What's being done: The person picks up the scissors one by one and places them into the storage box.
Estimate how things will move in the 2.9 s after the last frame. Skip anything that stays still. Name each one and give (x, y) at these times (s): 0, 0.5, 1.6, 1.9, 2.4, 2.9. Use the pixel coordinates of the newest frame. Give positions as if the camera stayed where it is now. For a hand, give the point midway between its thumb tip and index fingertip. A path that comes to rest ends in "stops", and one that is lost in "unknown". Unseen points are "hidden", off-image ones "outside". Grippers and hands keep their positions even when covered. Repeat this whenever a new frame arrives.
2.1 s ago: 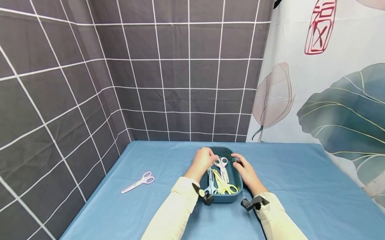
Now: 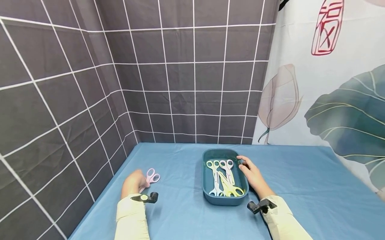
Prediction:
pink scissors: (147, 182) (150, 176) (201, 155) (213, 158) (221, 166) hidden
left hand: (147, 185) (154, 178) (204, 158) (218, 162) (226, 168) unknown

